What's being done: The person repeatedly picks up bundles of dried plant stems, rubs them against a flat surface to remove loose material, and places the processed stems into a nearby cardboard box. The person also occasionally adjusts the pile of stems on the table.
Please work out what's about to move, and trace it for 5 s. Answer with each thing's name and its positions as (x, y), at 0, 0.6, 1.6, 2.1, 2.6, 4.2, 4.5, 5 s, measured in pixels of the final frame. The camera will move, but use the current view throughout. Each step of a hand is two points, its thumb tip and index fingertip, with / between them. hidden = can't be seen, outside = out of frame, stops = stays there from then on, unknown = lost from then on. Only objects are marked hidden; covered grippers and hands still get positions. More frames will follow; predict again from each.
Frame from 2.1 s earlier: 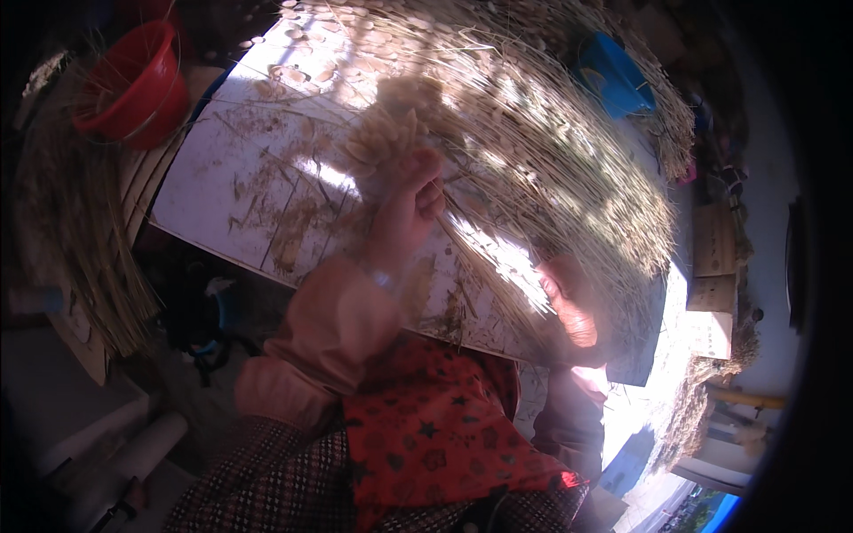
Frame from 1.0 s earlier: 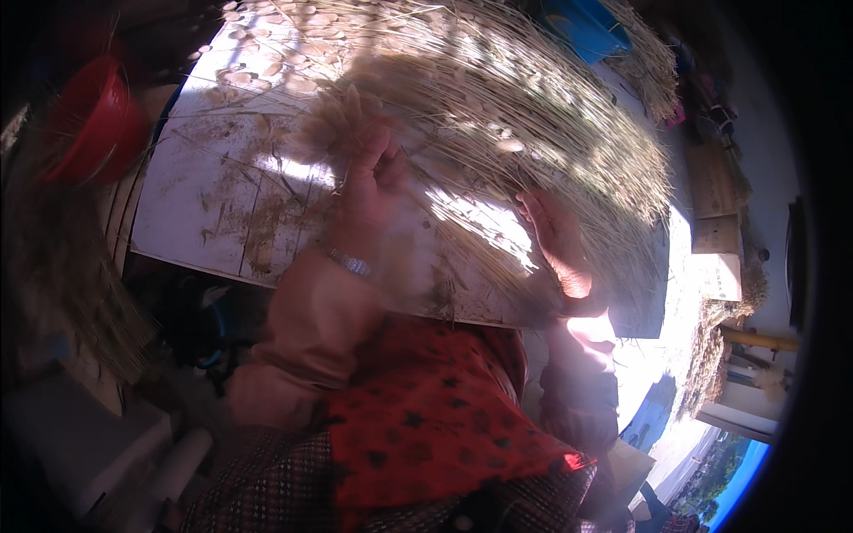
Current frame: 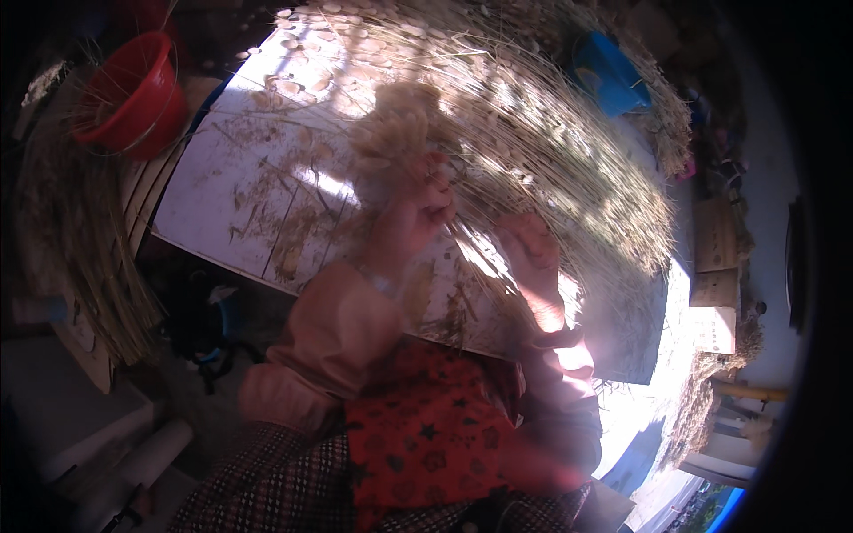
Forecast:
bundle of dried bunny-tail grass: (456, 232) (448, 240) (456, 236) (450, 240) (450, 234) (460, 237) (457, 244) (354, 251)
left hand: (445, 194)/(443, 158) (410, 158)/(429, 172) (442, 189)/(439, 165) (405, 158)/(421, 176) (441, 174)/(445, 195) (452, 197)/(453, 157) (412, 153)/(435, 170) (212, 130)/(222, 183)
right hand: (502, 233)/(498, 226) (485, 256)/(484, 247) (499, 215)/(493, 207) (470, 225)/(465, 212) (502, 191)/(500, 182) (489, 230)/(487, 224) (488, 247)/(489, 238) (587, 281)/(587, 277)

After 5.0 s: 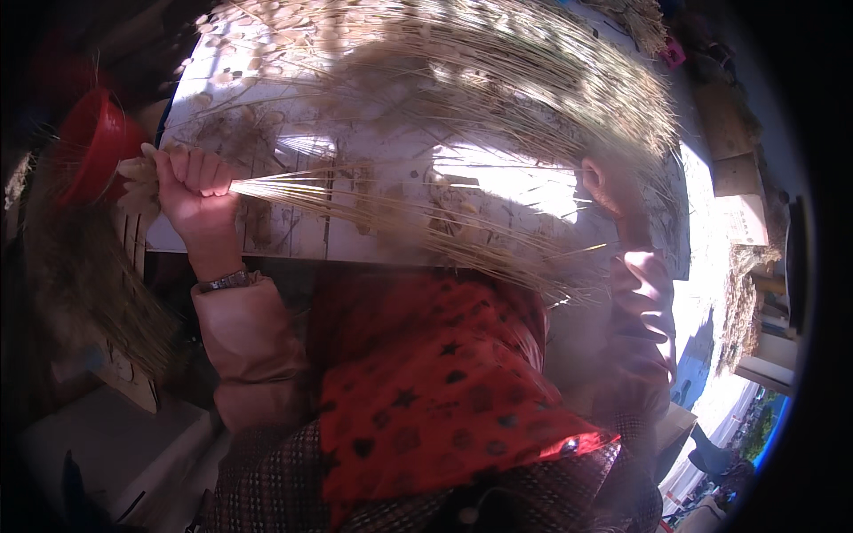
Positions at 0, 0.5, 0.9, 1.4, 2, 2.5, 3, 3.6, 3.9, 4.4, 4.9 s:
bundle of dried bunny-tail grass: (320, 200) (285, 267) (248, 289) (393, 234) (385, 212) (392, 229) (392, 235) (414, 238) (401, 235) (391, 235) (404, 235)
left hand: (155, 144)/(178, 182) (75, 262)/(105, 289) (48, 294)/(75, 311) (210, 139)/(228, 180) (244, 118)/(270, 173) (227, 126)/(243, 170) (220, 133)/(232, 174) (205, 136)/(220, 176) (220, 134)/(236, 171) (187, 141)/(208, 182) (192, 138)/(214, 182)
right hand: (591, 173)/(589, 168) (528, 153)/(520, 112) (403, 315)/(385, 278) (525, 299)/(540, 250) (432, 218)/(422, 208) (544, 265)/(559, 234) (598, 288)/(598, 282) (502, 268)/(506, 251) (629, 287)/(632, 288) (633, 320)/(643, 314) (493, 272)/(492, 247)

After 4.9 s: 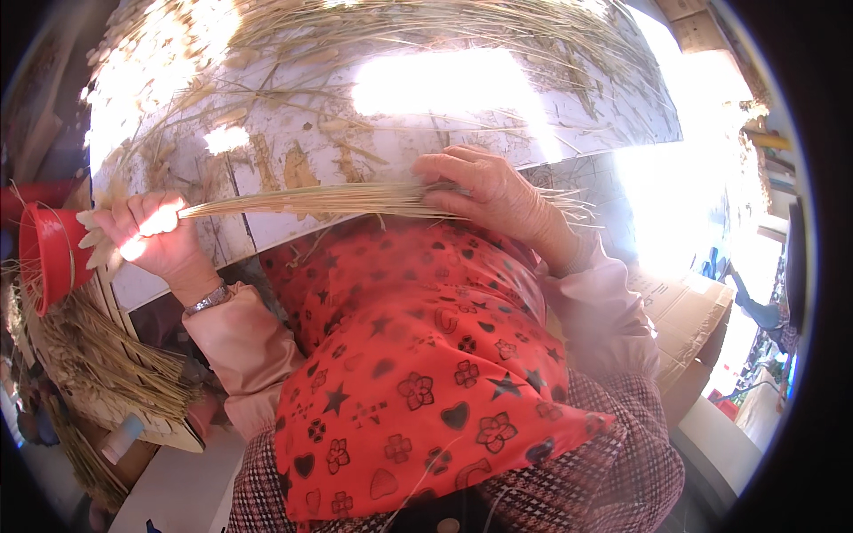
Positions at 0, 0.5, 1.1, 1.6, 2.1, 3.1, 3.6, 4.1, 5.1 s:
bundle of dried bunny-tail grass: (309, 200) (312, 195) (320, 195) (308, 200) (302, 206) (318, 204) (297, 240) (295, 226) (293, 224)
left hand: (95, 211)/(129, 236) (110, 200)/(140, 222) (110, 198)/(139, 224) (92, 216)/(125, 239) (78, 238)/(117, 260) (96, 222)/(130, 246) (53, 301)/(106, 309) (60, 267)/(99, 286) (63, 262)/(103, 279)
right hand: (435, 197)/(421, 171) (432, 172)/(425, 167) (505, 194)/(501, 175) (442, 220)/(437, 197) (448, 232)/(438, 197) (565, 162)/(569, 148) (531, 175)/(540, 172) (482, 205)/(472, 191) (454, 203)/(445, 190)

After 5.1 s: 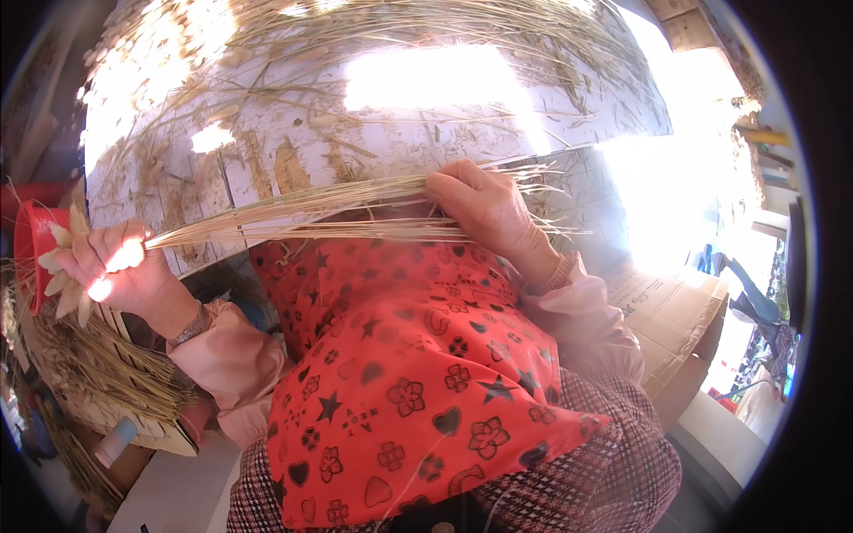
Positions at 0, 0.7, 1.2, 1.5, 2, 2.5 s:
bundle of dried bunny-tail grass: (283, 216) (299, 217) (278, 244) (289, 143) (396, 179) (353, 184)
left hand: (56, 255)/(94, 273) (70, 248)/(108, 261) (43, 289)/(96, 307) (149, 115)/(188, 152) (348, 126)/(360, 122) (343, 129)/(338, 114)
right hand: (444, 197)/(434, 183) (597, 169)/(599, 154) (432, 242)/(406, 205) (433, 204)/(425, 178) (492, 208)/(499, 203) (291, 137)/(290, 120)

